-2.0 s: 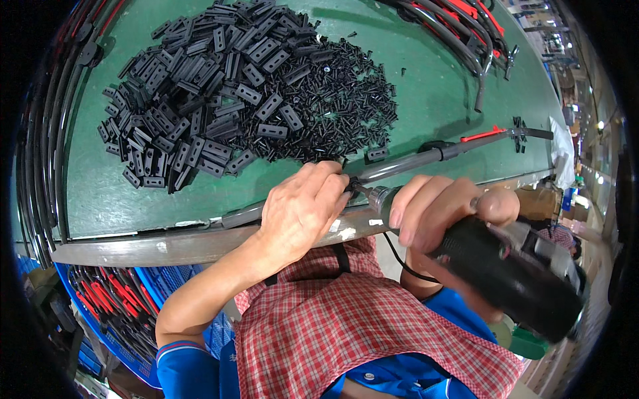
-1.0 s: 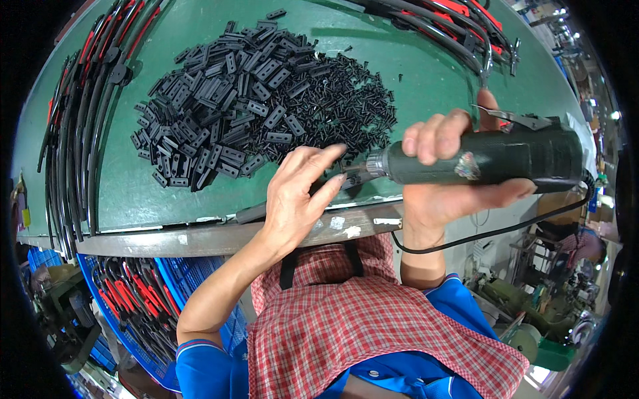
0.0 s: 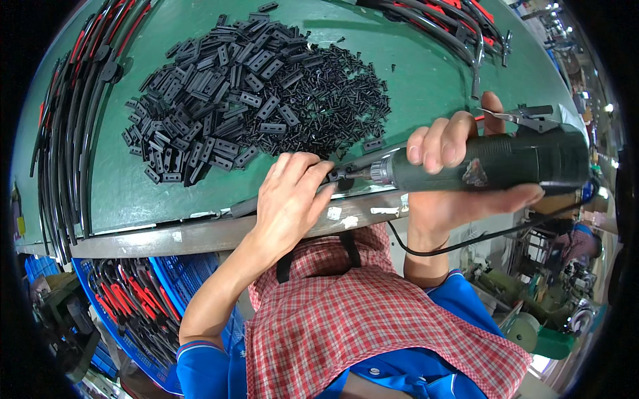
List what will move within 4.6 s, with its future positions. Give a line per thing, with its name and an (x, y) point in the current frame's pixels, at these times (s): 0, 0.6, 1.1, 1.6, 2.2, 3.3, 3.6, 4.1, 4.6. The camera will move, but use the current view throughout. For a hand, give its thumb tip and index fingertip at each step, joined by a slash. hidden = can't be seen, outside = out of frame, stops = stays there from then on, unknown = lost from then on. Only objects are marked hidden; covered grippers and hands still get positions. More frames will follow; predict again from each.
green electric screwdriver: (474, 165) (449, 131) (465, 179) (460, 168) (455, 160) (428, 164) (430, 166) (489, 129) (491, 109)
gray hinged tube with red lever: (391, 152) (378, 159) outside (84, 61) hidden hidden hidden hidden hidden
gray hinged tube with red lever: hidden hidden hidden hidden (503, 89) (447, 142) (405, 147) stops
small black screw: hidden hidden hidden hidden hidden hidden hidden (339, 98) (353, 123)
left hand: (329, 189)/(329, 165) (331, 188)/(329, 166) (110, 143)/(113, 137) (84, 79)/(77, 79) (377, 40)/(362, 32) (316, 179)/(316, 150) (336, 117)/(331, 105) (335, 102)/(337, 93) (347, 109)/(357, 110)
right hand: (541, 210)/(489, 84) (518, 147)/(439, 59) (491, 174)/(472, 155) (479, 167)/(464, 144) (474, 163)/(456, 140) (451, 157)/(418, 127) (451, 162)/(417, 130) (537, 144)/(494, 76) (547, 155)/(505, 63)

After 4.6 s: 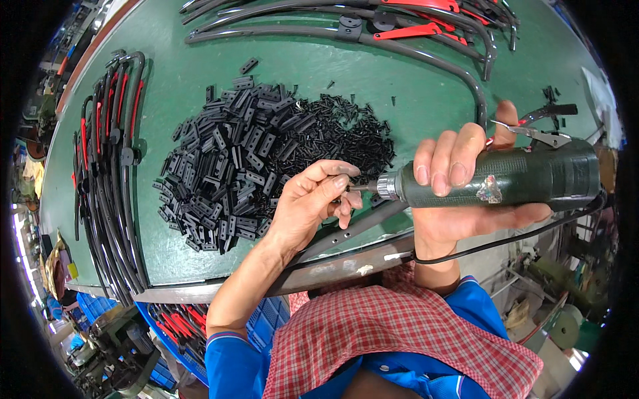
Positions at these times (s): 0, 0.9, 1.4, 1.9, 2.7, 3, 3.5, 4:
green electric screwdriver: (484, 180) (479, 180) (453, 188) (450, 191) (478, 269) (423, 307) (439, 246) (423, 213)
gray hinged tube with red lever: (401, 204) (401, 204) (401, 204) (401, 204) (440, 196) (407, 208) (396, 206) (369, 223)
black two-hole plastic plate: hidden hidden (212, 93) (273, 225) (343, 228) (346, 231) (351, 229) (346, 232)
small black screw: (350, 188) (356, 214) (338, 252) (346, 251) (354, 265) hidden hidden hidden
left hand: (341, 177)/(354, 170) (312, 190)/(327, 168) (203, 95)/(213, 81) (280, 234)/(274, 215) (339, 240)/(333, 228) (343, 242)/(337, 228) (345, 243)/(338, 232) (345, 243)/(335, 225)
right hand: (552, 228)/(505, 108) (536, 188)/(498, 121) (499, 178)/(454, 136) (499, 181)/(454, 139) (524, 317)/(513, 186) (437, 349)/(421, 213) (508, 299)/(448, 155) (470, 267)/(395, 129)

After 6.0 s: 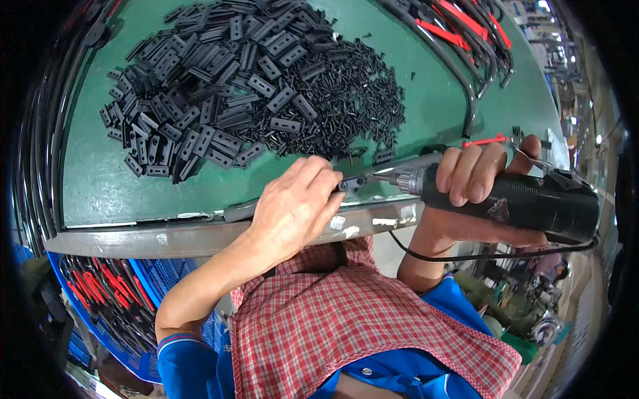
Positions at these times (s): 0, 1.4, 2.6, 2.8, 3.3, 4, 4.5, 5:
green electric screwdriver: (494, 197) (459, 190) (472, 196) (448, 177) (447, 176) (498, 155) (516, 171) (486, 159)
gray hinged tube with red lever: hidden hidden (437, 156) (436, 152) (410, 155) stops
small black screw: hidden hidden hidden hidden hidden (347, 102) (371, 141) (369, 161)
left hand: (336, 197)/(335, 179) (43, 120)/(36, 110) (337, 180)/(352, 151) (338, 176)/(351, 148) (333, 129)/(334, 108) (342, 103)/(352, 98) (364, 133)/(370, 132) (366, 157)/(373, 146)
right hand: (543, 251)/(527, 117) (485, 186)/(469, 163) (489, 205)/(469, 159) (478, 183)/(438, 133) (477, 185)/(434, 135) (541, 182)/(504, 100) (550, 223)/(545, 115) (528, 179)/(508, 121)

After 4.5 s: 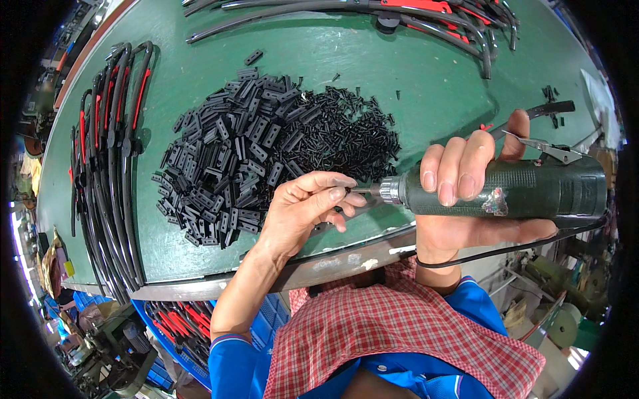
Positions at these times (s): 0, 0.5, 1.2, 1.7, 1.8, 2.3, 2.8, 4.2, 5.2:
green electric screwdriver: (489, 190) (476, 169) (447, 177) (437, 177) (433, 178) (428, 180) (466, 234) (440, 191) (430, 229)
gray hinged tube with red lever: (409, 181) (409, 181) (409, 181) (409, 181) (409, 181) (409, 181) (410, 177) (407, 184) (390, 195)
black two-hole plastic plate: hidden hidden hidden (296, 156) (323, 147) (303, 218) (328, 219) hidden hidden
small black screw: (349, 190) (353, 207) (352, 235) (344, 252) (344, 256) (340, 266) (335, 243) hidden hidden
left hand: (339, 187)/(350, 180) (344, 208)/(357, 191) (227, 158)/(220, 147) (297, 157)/(293, 147) (330, 157)/(327, 136) (303, 230)/(295, 213) (322, 231)/(316, 220) (326, 177)/(319, 169) (325, 248)/(315, 239)
right hand: (554, 240)/(517, 96) (537, 174)/(489, 114) (494, 161)/(446, 126) (483, 161)/(430, 136) (472, 159)/(419, 137) (471, 158)/(414, 141) (527, 279)/(475, 138) (483, 177)/(417, 148) (529, 264)/(423, 117)

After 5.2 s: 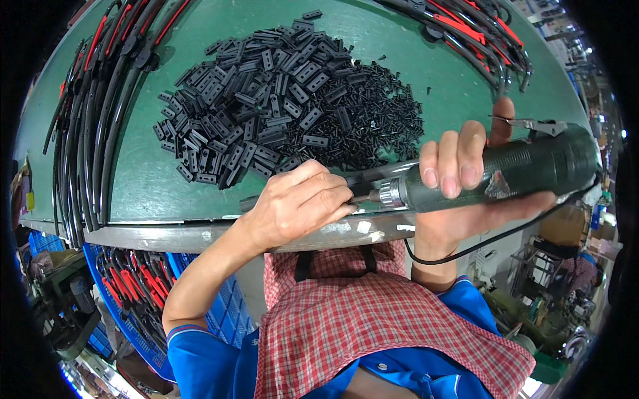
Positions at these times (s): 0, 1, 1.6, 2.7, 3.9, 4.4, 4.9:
green electric screwdriver: (486, 175) (480, 155) (480, 199) (487, 196) (495, 176) (510, 175) (467, 164)
gray hinged tube with red lever: (419, 167) (422, 164) (318, 20) hidden hidden hidden hidden
gray hinged tube with red lever: hidden hidden hidden (460, 107) (436, 165) stops
small black screw: hidden hidden hidden hidden (368, 162) (375, 167) (367, 201)
left hand: (346, 206)/(346, 189) (332, 196)/(340, 170) (194, 159)/(191, 131) (326, 128)/(339, 99) (363, 156)/(361, 150) (367, 164)/(376, 159) (281, 117)/(266, 110)
right hand: (553, 211)/(500, 86) (534, 177)/(476, 85) (511, 203)/(489, 165) (504, 203)/(485, 172) (536, 194)/(497, 123) (552, 214)/(530, 124) (505, 164)/(471, 123)

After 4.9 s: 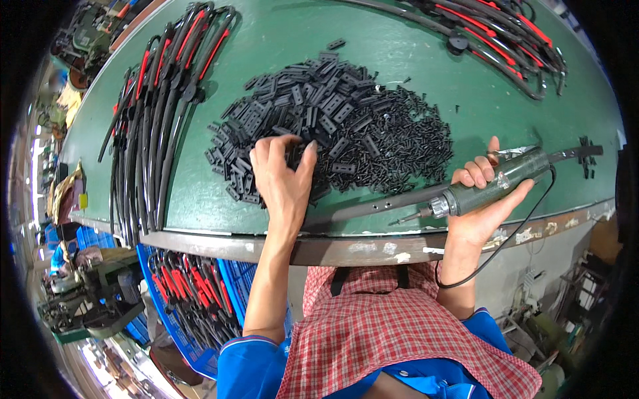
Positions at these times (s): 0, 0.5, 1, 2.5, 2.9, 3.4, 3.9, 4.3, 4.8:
green electric screwdriver: (492, 185) (483, 185) (502, 189) (490, 202) (487, 192) (477, 196) (485, 216) (394, 250) (508, 211)
gray hinged tube with red lever: (454, 187) (454, 187) (460, 186) (442, 185) (423, 193) (423, 193) (441, 188) (424, 196) (461, 178)
black two-hole plastic plate: hidden (297, 130) (379, 205) (387, 202) (381, 206) (381, 206) (376, 206) (382, 206) hidden
small black screw: hidden hidden hidden hidden (362, 188) (354, 189) (357, 212) hidden hidden
left hand: (311, 147)/(298, 141) (304, 137)/(292, 127) (378, 215)/(379, 197) (378, 208)/(382, 190) (354, 188)/(359, 181) (344, 184)/(356, 180) (364, 217)/(365, 194) (367, 219)/(366, 201) (356, 214)/(376, 189)
right hand: (533, 182)/(495, 140) (525, 177)/(483, 143) (546, 193)/(500, 136) (550, 261)/(509, 115) (547, 252)/(506, 107) (544, 256)/(506, 103) (545, 288)/(498, 114) (385, 308)/(368, 152) (555, 208)/(521, 157)

